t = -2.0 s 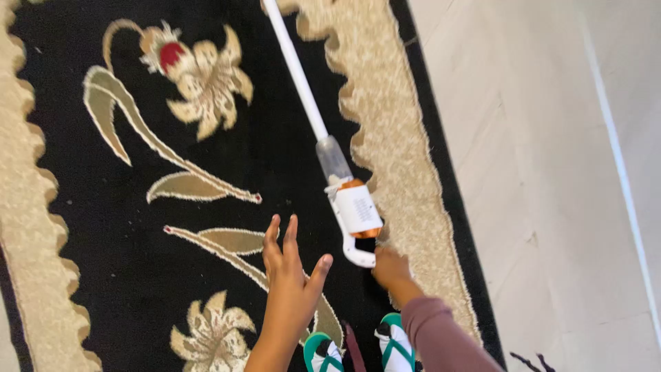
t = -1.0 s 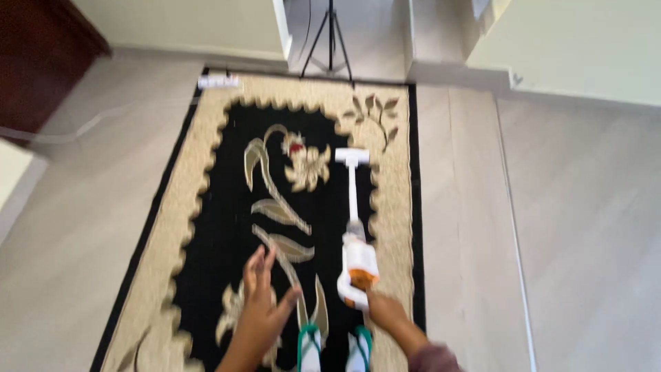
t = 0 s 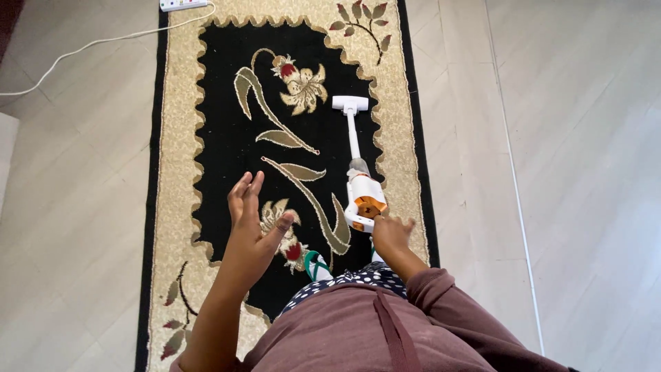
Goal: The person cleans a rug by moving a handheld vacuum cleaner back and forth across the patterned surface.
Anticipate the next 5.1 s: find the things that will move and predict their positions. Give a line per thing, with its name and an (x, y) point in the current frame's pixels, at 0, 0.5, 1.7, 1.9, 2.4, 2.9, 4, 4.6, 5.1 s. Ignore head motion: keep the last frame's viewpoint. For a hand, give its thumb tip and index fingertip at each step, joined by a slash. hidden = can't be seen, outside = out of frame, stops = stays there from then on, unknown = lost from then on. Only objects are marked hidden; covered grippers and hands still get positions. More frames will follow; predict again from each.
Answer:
white and orange stick vacuum cleaner: (359, 173) (369, 158) (366, 94) (358, 111) (359, 141) (360, 105) (334, 80) (341, 123) (344, 76)
left hand: (292, 214)/(258, 174) (285, 191)/(255, 156) (318, 132)/(275, 111) (307, 147)/(268, 121) (298, 169)/(263, 136) (295, 118)/(254, 96) (291, 117)/(240, 109) (282, 143)/(238, 123) (269, 77)/(220, 67)
right hand: (374, 234)/(377, 227) (395, 219)/(392, 212) (383, 139)/(385, 134) (379, 158)/(382, 151) (389, 194)/(390, 189) (395, 155)/(392, 151) (361, 118)/(358, 115) (383, 170)/(379, 161) (390, 115)/(385, 110)

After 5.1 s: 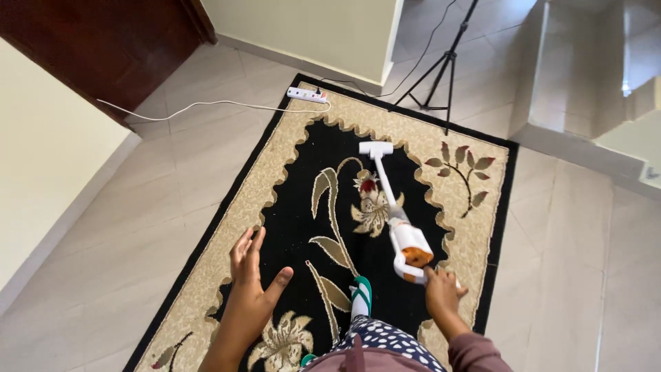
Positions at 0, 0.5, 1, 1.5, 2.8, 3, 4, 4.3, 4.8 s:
white and orange stick vacuum cleaner: (399, 221) (383, 167) (364, 196) (348, 242) (341, 151) (333, 167) (317, 209) (311, 162) (301, 143)
left hand: (290, 265)/(259, 225) (289, 251)/(258, 223) (266, 279)/(233, 242) (230, 303)/(208, 252) (238, 190)/(214, 169) (225, 219)/(199, 190) (165, 244)/(145, 209) (160, 182)/(139, 159) (155, 189)/(138, 168)
right hand: (430, 283)/(426, 274) (402, 209)/(401, 205) (377, 245)/(375, 237) (376, 306)/(373, 288) (351, 196)/(350, 191) (344, 215)/(342, 207) (344, 268)/(344, 252) (332, 217)/(332, 201) (311, 191)/(313, 181)

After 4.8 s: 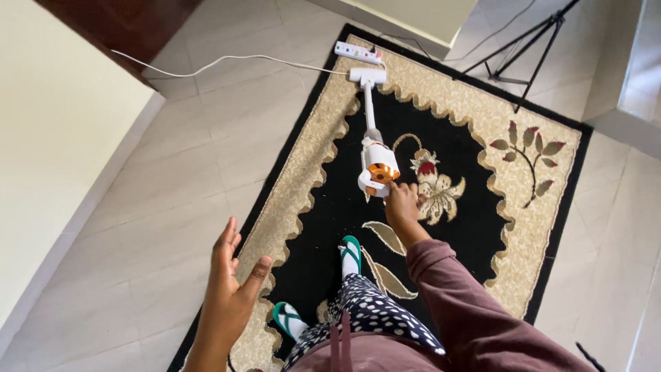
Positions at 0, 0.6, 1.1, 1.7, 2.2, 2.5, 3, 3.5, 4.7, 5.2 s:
white and orange stick vacuum cleaner: (374, 141) (351, 229) (348, 232) (355, 147) (338, 176) (336, 234) (326, 237) (351, 167) (298, 249) (332, 220)
left hand: (269, 255)/(232, 217) (191, 323)/(167, 264) (207, 293)/(189, 236) (216, 238)/(189, 200) (148, 280)/(127, 233) (119, 302)/(110, 246) (147, 274)/(144, 216) (178, 200)/(166, 154) (110, 227)/(144, 172) (158, 191)/(175, 146)
right hand: (386, 198)/(388, 185) (372, 295)/(376, 277) (375, 306)/(376, 290) (375, 201)/(377, 191) (350, 233)/(356, 220) (350, 306)/(358, 291) (328, 316)/(336, 306) (344, 232)/(358, 221) (271, 314)/(285, 319) (308, 285)/(321, 286)

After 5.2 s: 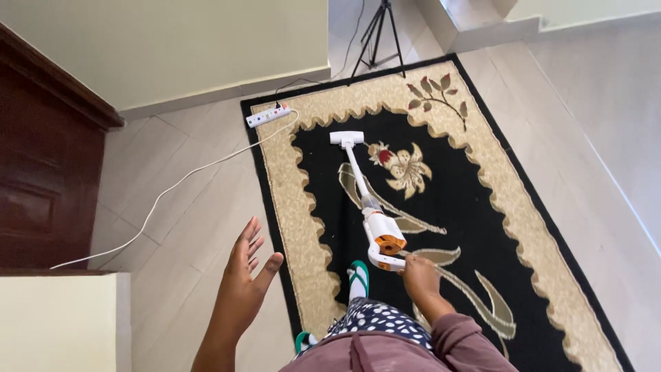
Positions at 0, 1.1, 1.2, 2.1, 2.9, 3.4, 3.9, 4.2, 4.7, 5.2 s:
white and orange stick vacuum cleaner: (372, 211) (381, 191) (383, 199) (384, 162) (387, 141) (389, 189) (399, 176) (408, 149) (426, 122) (422, 153)
left hand: (283, 254)/(251, 220) (272, 198)/(250, 172) (271, 190)/(254, 165) (296, 140)/(280, 122) (288, 145)/(273, 123) (297, 140)/(297, 115) (319, 121)/(314, 95) (345, 115)/(330, 95) (351, 118)/(331, 101) (356, 118)/(346, 93)
right hand: (400, 272)/(409, 264) (405, 252)/(416, 249) (403, 263)/(421, 260) (392, 220)/(407, 222) (393, 187)/(409, 189) (392, 248)/(407, 258) (397, 235)/(408, 237) (410, 203)/(423, 203) (424, 167)/(439, 171) (432, 203)/(446, 203)

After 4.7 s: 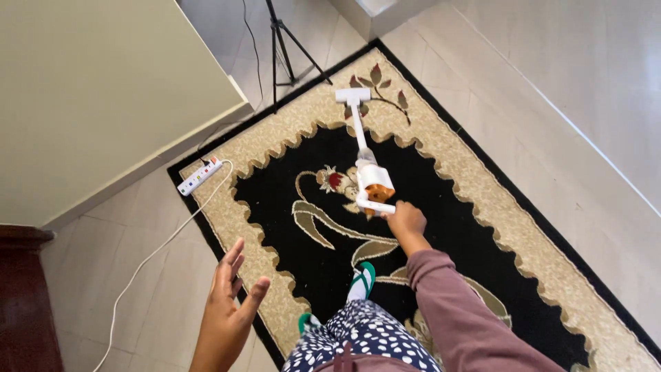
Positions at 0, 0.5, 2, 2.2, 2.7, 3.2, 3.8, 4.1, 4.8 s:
white and orange stick vacuum cleaner: (367, 163) (373, 204) (405, 142) (405, 149) (448, 184) (475, 176) (421, 126) (402, 139) (485, 186)
left hand: (266, 275)/(241, 243) (268, 285)/(253, 236) (389, 239)/(344, 226) (442, 230)/(385, 215) (574, 287)/(473, 263) (590, 211)/(498, 199) (562, 199)/(487, 208) (596, 201)/(514, 216) outside/(613, 285)
right hand: (381, 213)/(397, 211) (401, 258)/(415, 251) (447, 187)/(453, 179) (448, 191)/(453, 184) (507, 220)/(512, 208) (558, 211)/(559, 198) (479, 147)/(480, 136) (452, 160)/(451, 149) (550, 204)/(546, 189)

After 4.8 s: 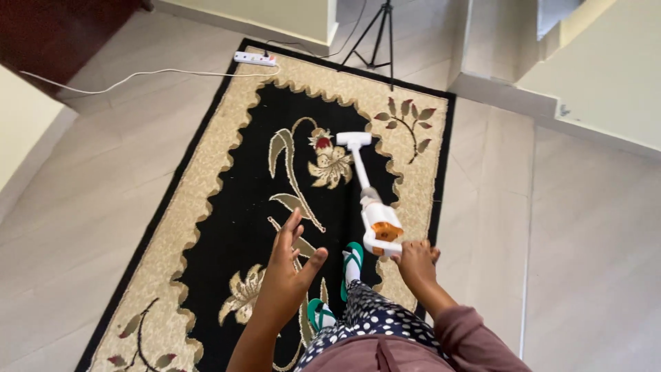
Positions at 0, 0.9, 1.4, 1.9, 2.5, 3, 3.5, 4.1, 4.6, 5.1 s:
white and orange stick vacuum cleaner: (371, 200) (392, 162) (373, 120) (366, 167) (381, 194) (377, 148) (356, 118) (360, 155) (366, 197) (368, 163)
left hand: (327, 248)/(296, 211) (373, 154)/(331, 140) (377, 153)/(332, 143) (361, 241)/(308, 221) (362, 246)/(317, 224) (380, 157)/(331, 144) (380, 184)/(326, 180) (343, 265)/(288, 258) (351, 261)/(295, 238) (332, 192)/(281, 186)
right hand: (391, 258)/(403, 251) (434, 210)/(440, 203) (394, 157)/(402, 153) (389, 214)/(395, 205) (426, 242)/(431, 233) (422, 189)/(424, 181) (388, 151)/(391, 144) (386, 198)/(393, 188) (411, 242)/(415, 230) (418, 206)/(420, 196)

